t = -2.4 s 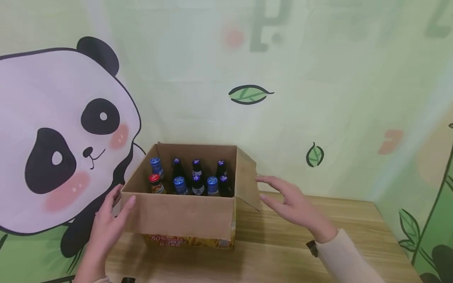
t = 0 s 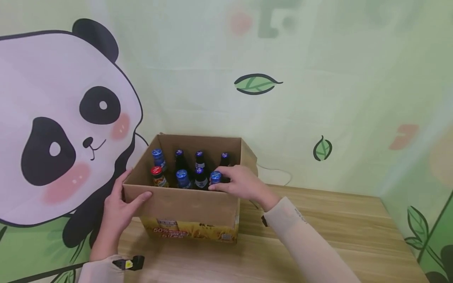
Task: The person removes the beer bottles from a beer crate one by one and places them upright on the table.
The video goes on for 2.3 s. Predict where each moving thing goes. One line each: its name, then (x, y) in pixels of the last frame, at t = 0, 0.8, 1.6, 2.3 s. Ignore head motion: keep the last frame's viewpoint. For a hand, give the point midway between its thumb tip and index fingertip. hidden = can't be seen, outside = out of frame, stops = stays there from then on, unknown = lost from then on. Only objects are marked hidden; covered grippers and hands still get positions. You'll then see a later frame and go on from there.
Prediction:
clear beer bottle with blue cap and pale neck label: (216, 179) (218, 175) (226, 168) (243, 135)
right hand: (210, 180) (210, 171) (219, 143) (246, 83)

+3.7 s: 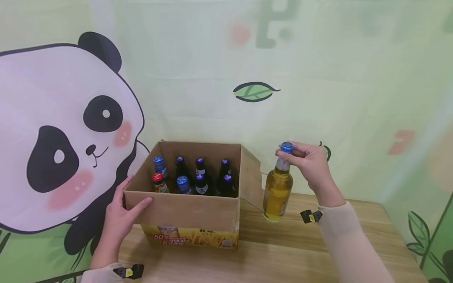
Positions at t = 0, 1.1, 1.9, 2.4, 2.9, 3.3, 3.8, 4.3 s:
right hand: (273, 150) (271, 161) (271, 162) (270, 162) (271, 161) (272, 160) (273, 157) (257, 144)

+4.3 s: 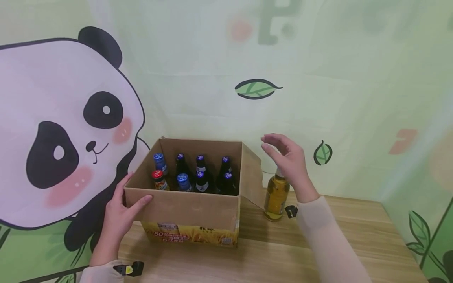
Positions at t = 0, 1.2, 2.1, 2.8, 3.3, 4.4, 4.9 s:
clear beer bottle with blue cap and blue label: (184, 182) (183, 180) (189, 177) (194, 177) (209, 164) (285, 173) (286, 191)
right hand: (258, 142) (182, 177) (186, 175) (190, 158) (201, 126) (285, 116) (287, 144)

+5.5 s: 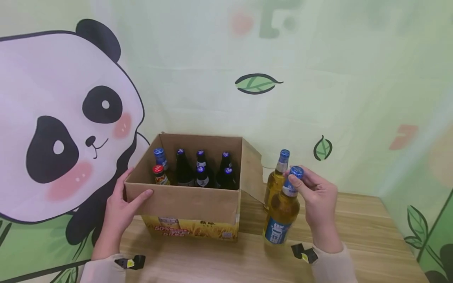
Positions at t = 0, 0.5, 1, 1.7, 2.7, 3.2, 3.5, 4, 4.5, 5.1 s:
right hand: (282, 170) (278, 173) (277, 171) (277, 168) (273, 173) (277, 170) (278, 166) (277, 155) (249, 140) (175, 149)

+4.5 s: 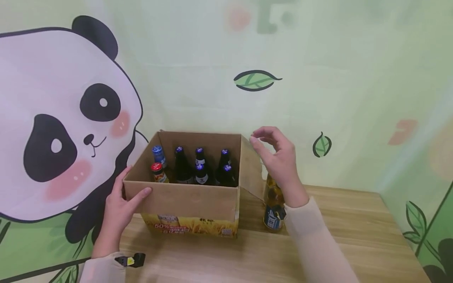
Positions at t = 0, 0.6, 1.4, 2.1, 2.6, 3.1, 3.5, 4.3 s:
green beer bottle with red cap: (159, 174) (159, 174) (158, 172) (160, 172) (166, 169) (172, 166) (178, 162) (206, 141)
right hand: (248, 138) (174, 147) (157, 170) (159, 171) (161, 164) (166, 148) (168, 137) (195, 95)

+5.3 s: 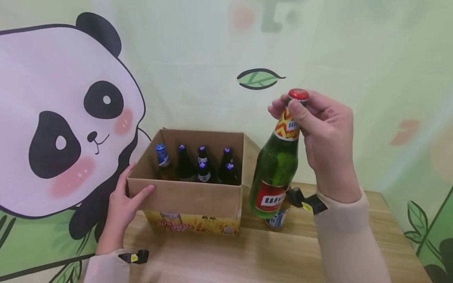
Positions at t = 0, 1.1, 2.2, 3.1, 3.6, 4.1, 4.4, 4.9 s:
green beer bottle with red cap: (277, 161) (280, 219) (283, 220) stops
right hand: (276, 105) (277, 181) (281, 184) (278, 186) (278, 186) (280, 183) (282, 180) (278, 168)

